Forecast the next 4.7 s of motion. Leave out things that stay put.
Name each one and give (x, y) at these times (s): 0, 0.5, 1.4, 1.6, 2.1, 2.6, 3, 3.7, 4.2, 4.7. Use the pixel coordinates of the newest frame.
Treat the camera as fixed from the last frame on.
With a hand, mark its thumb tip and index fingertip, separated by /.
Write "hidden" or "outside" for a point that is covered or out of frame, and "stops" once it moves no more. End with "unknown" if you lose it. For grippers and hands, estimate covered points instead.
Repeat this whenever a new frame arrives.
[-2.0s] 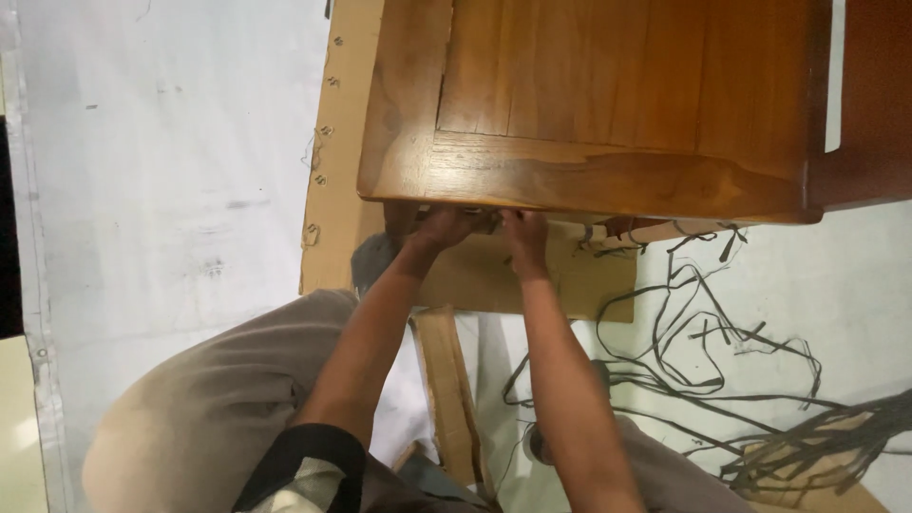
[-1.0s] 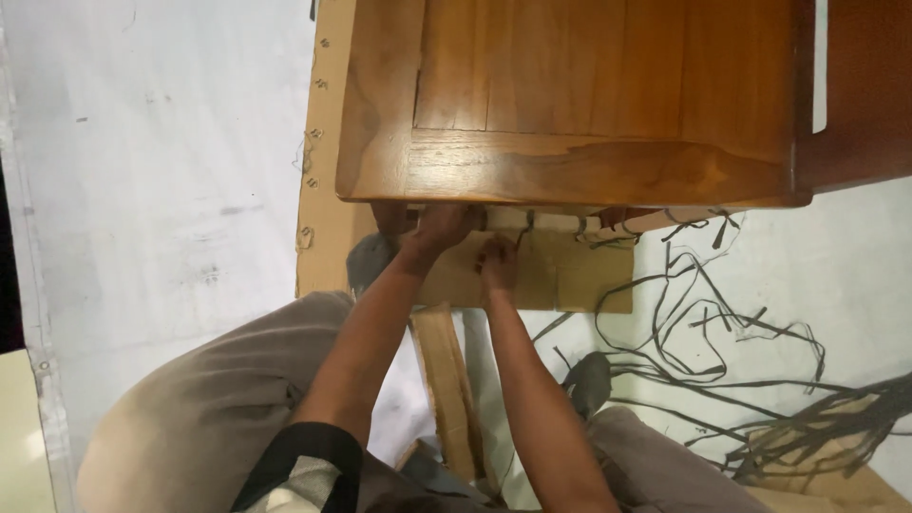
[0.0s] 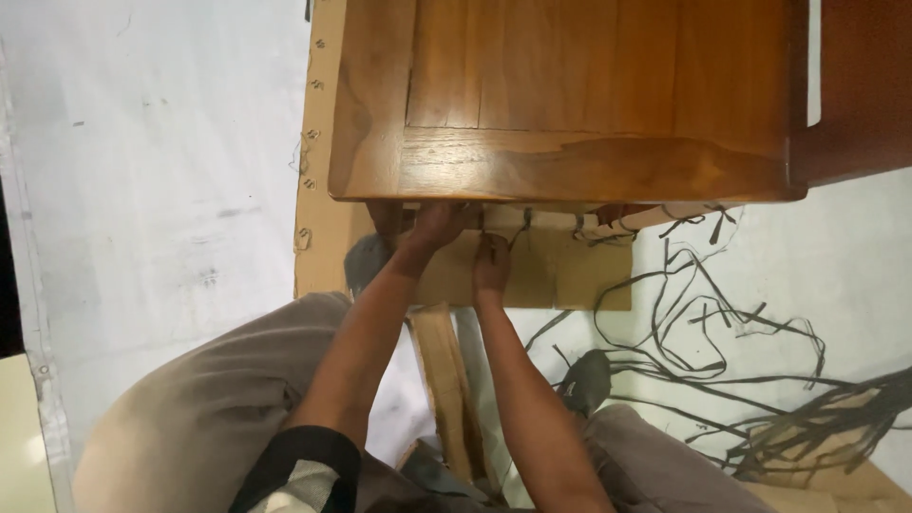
left hand: (482, 204)/(466, 209) (490, 215)/(487, 206) (482, 222)/(482, 211) (487, 219)/(487, 210) (485, 214)/(485, 206) (479, 196)/(477, 200) (486, 206)/(478, 205) (457, 204)/(467, 191) (478, 191)/(466, 191) (479, 204)/(478, 213)
right hand: (488, 238)/(484, 233) (485, 241)/(483, 245) (493, 217)/(507, 220) (494, 217)/(496, 217) (487, 221)/(486, 213) (488, 222)/(484, 219) (486, 219)/(486, 217) (485, 233)/(488, 232) (484, 237)/(484, 237) (489, 218)/(490, 222)

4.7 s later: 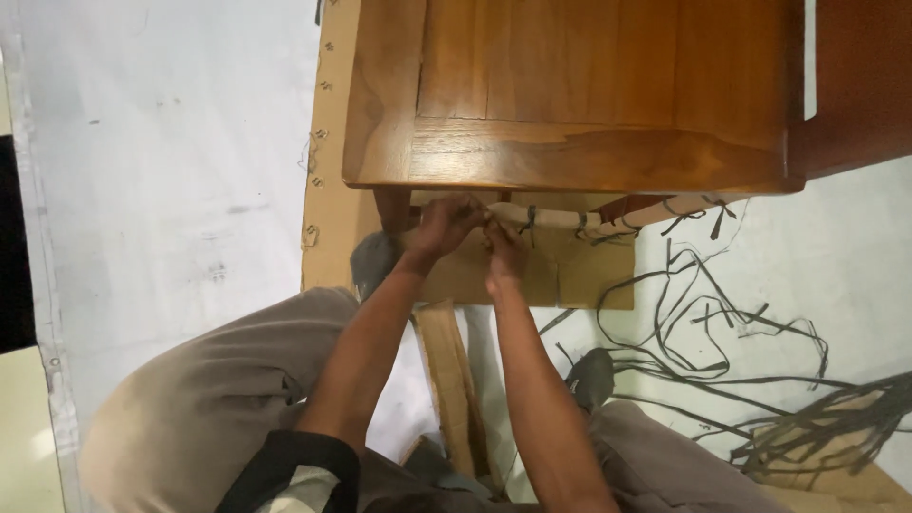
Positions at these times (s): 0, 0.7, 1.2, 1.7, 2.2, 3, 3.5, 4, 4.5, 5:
left hand: (480, 208)/(479, 217) (476, 219)/(483, 219) (477, 220)/(479, 218) (476, 219)/(481, 214) (473, 218)/(479, 215) (473, 220)/(478, 213) (478, 212)/(477, 208) (475, 209)/(481, 202) (463, 287)/(464, 263) (463, 305)/(466, 294)
right hand: (490, 223)/(491, 226) (483, 225)/(486, 222) (494, 220)/(495, 221) (486, 221)/(485, 212) (480, 227)/(483, 221) (484, 224)/(485, 218) (486, 231)/(491, 233) (483, 249)/(485, 248) (471, 309)/(473, 311) (491, 338)/(489, 335)

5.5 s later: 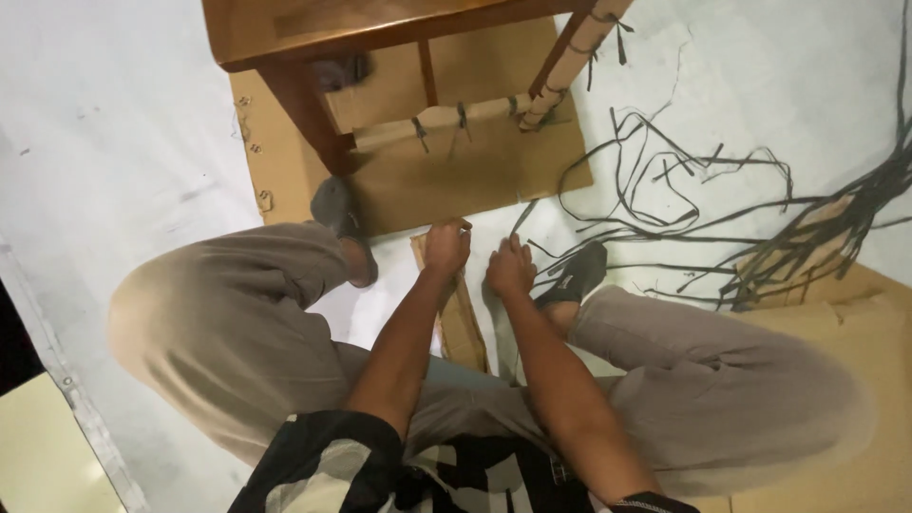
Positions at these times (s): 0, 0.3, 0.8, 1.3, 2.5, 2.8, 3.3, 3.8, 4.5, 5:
thin black tie strap: hidden (681, 177) (681, 177) (681, 177) (474, 205) (456, 182) (446, 177) (443, 192) (411, 196) (413, 191)
wide black strap piece: (522, 221) (518, 207) (512, 299) (520, 297) (493, 284) (483, 278) (465, 228) stops
left hand: (466, 235)/(469, 230) (477, 231)/(479, 225) (516, 242)/(515, 241) (521, 248)/(520, 251) (471, 185)/(473, 189) (454, 189)/(460, 203) (443, 203)/(445, 210) (407, 191)/(406, 172) (407, 157)/(397, 149) (401, 157)/(393, 156)
right hand: (495, 254)/(502, 241) (507, 238)/(509, 219) (522, 253)/(523, 253) (625, 225)/(626, 225) (491, 213)/(491, 213) (465, 188)/(468, 192) (435, 182)/(442, 182) (436, 198)/(448, 200) (414, 168)/(409, 176) (404, 183)/(400, 187)

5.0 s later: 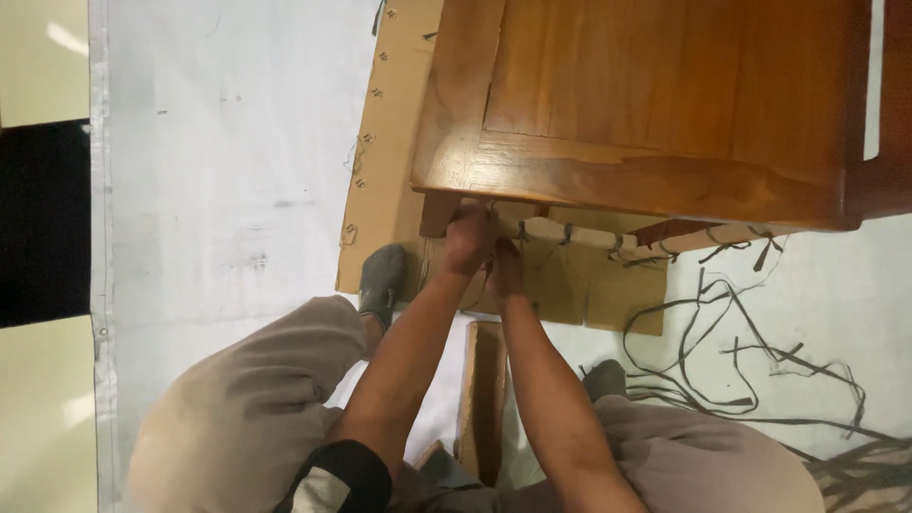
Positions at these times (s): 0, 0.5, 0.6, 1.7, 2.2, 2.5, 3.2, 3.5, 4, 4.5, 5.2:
thin black tie strap: (487, 259) (485, 263) (485, 263) (480, 236) (482, 239) (480, 242) (482, 236) (479, 234) (487, 232) stops
left hand: (484, 221)/(477, 218) (490, 211)/(483, 216) (492, 211)/(487, 218) (477, 243)/(480, 237) (478, 236)/(478, 232) (476, 242)/(473, 237) (476, 243)/(481, 237) (475, 244)/(478, 240) (481, 245)/(480, 240) (460, 226)/(463, 227) (484, 211)/(483, 213)
right hand: (484, 252)/(478, 254) (485, 239)/(485, 244) (486, 241)/(486, 245) (482, 262)/(481, 259) (485, 264)/(484, 257) (476, 268)/(475, 257) (492, 253)/(492, 254) (489, 249)/(487, 250) (490, 244)/(487, 249) (492, 245)/(493, 256) (490, 252)/(487, 248)

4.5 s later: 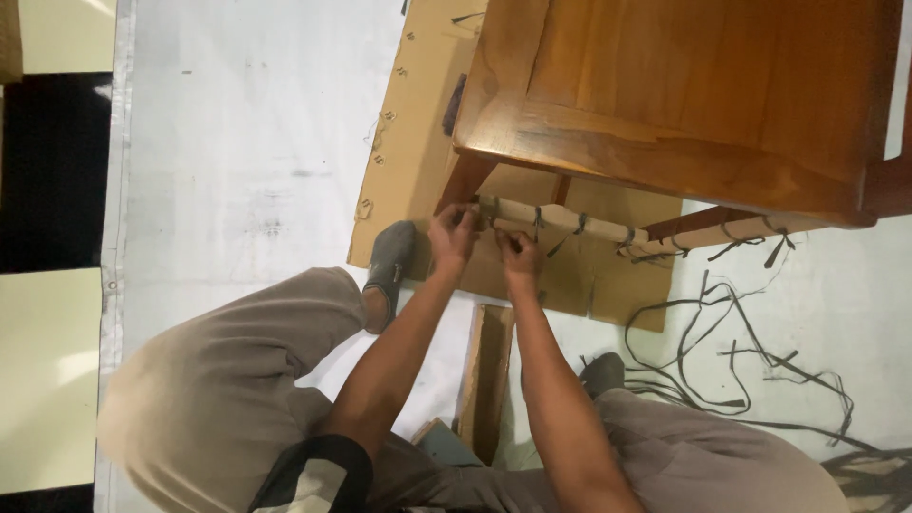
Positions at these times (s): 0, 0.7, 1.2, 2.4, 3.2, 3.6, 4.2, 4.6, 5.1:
left hand: (470, 211)/(473, 212) (496, 196)/(495, 199) (492, 206)/(498, 208) (489, 214)/(494, 210) (490, 213)/(491, 209) (490, 214)/(490, 207) (488, 219)/(493, 214) (486, 221)/(489, 211) (481, 213)/(483, 207)
right hand: (500, 232)/(501, 243) (497, 239)/(494, 235) (500, 240)/(493, 229) (501, 219)/(505, 222) (497, 217)/(500, 216) (501, 222)/(496, 218) (497, 222)/(494, 226) (499, 224)/(497, 228) (501, 239)/(503, 244)

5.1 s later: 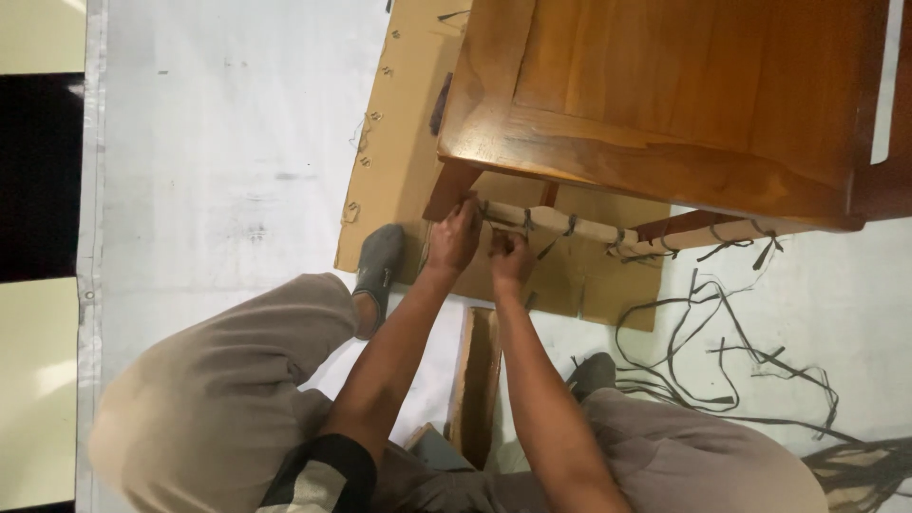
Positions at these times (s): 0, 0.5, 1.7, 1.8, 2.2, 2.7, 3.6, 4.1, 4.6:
wooden chair: (660, 90) (660, 90) (660, 90) (660, 90) (660, 90) (680, 60) (698, 22) (745, 34) (723, 48)
large flat cardboard sheet: (510, 190) (510, 190) (510, 190) (510, 190) (510, 190) (510, 190) (537, 136) (557, 166) (548, 144)
thin black tie strap: (486, 215) (492, 216) (490, 216) (491, 214) (524, 247) stops
left hand: (476, 211)/(478, 205) (485, 215)/(485, 202) (477, 205)/(476, 198) (476, 203)/(474, 195) (476, 180)/(467, 183) (464, 104)/(463, 77) (501, 54)/(504, 21) (515, 129)/(542, 98) (568, 199)/(588, 180)
right hand: (496, 237)/(498, 243) (498, 240)/(495, 245) (498, 250)/(497, 252) (501, 257)/(503, 253) (597, 227)/(610, 218) (697, 178)/(773, 196) (717, 101)/(806, 122) (807, 125)/(881, 124) (849, 126)/outside

